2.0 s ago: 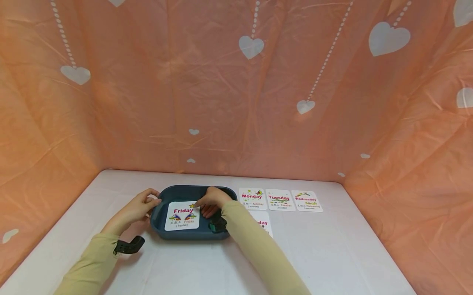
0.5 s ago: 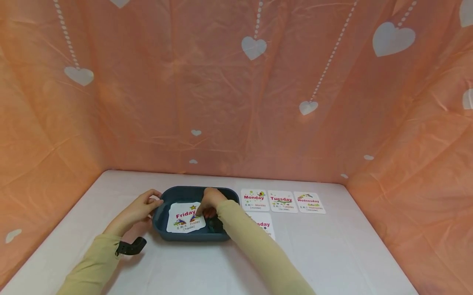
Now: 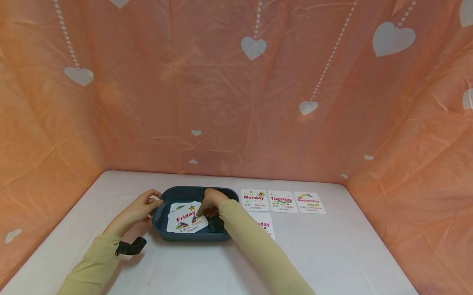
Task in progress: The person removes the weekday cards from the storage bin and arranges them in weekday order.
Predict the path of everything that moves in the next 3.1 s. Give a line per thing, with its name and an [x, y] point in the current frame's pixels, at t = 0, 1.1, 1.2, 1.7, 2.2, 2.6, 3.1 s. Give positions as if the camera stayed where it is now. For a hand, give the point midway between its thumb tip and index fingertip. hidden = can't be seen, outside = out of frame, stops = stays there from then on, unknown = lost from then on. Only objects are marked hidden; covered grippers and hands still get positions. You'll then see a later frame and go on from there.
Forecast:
Friday flashcard: [188, 218] [191, 215] [191, 213] [199, 205] [204, 195] [217, 194] [240, 194]
right hand: [196, 211] [200, 206] [201, 205] [208, 196] [214, 187] [227, 188] [251, 191]

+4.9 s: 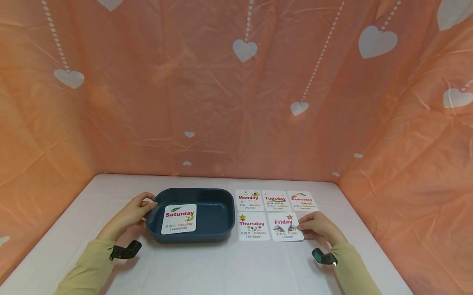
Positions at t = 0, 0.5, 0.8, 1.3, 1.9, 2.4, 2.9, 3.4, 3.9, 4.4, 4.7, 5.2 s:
right hand: [296, 228] [297, 230] [296, 230] [296, 230] [296, 232] [291, 208] [265, 198] [231, 192] [205, 198] [195, 202] [194, 204] [190, 205]

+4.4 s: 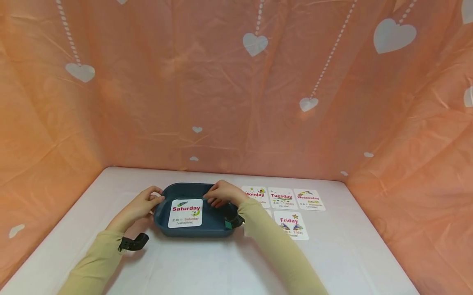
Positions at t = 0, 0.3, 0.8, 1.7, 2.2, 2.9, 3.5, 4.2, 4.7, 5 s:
Saturday flashcard: [186, 213] [186, 213] [185, 213] [182, 216] [182, 217] [183, 215] [183, 214] [183, 210] [210, 192] [233, 188]
right hand: [201, 198] [200, 200] [197, 201] [193, 208] [195, 211] [196, 208] [197, 206] [197, 197] [223, 180] [245, 174]

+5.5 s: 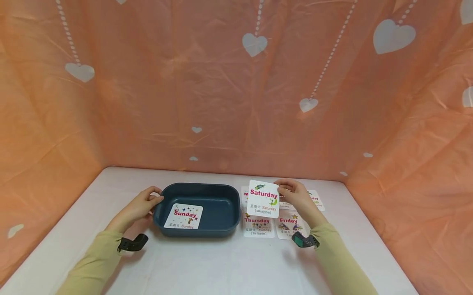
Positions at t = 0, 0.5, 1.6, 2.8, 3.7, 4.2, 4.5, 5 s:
Saturday flashcard: [263, 199] [295, 208] [326, 223] [320, 226] stops
right hand: [273, 186] [304, 194] [333, 212] [325, 216] stops

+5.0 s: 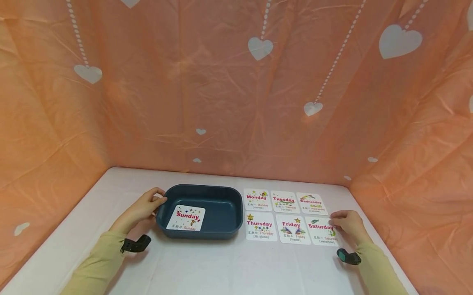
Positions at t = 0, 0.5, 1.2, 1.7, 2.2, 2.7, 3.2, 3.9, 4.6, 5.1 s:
right hand: [328, 220] [313, 202] [260, 187] [226, 194] [208, 199] [197, 204] [198, 206] [198, 212] stops

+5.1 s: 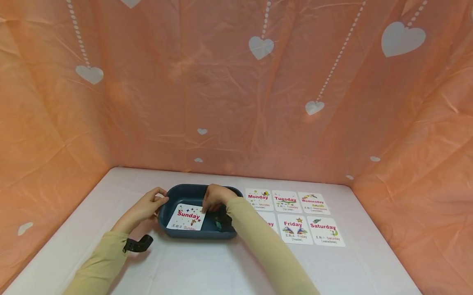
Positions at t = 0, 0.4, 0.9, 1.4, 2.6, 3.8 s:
Sunday flashcard: [187, 217] [188, 214] [207, 204] [237, 191] [269, 254] [268, 262]
right hand: [200, 210] [201, 204] [219, 190] [250, 181] [278, 238] [276, 246]

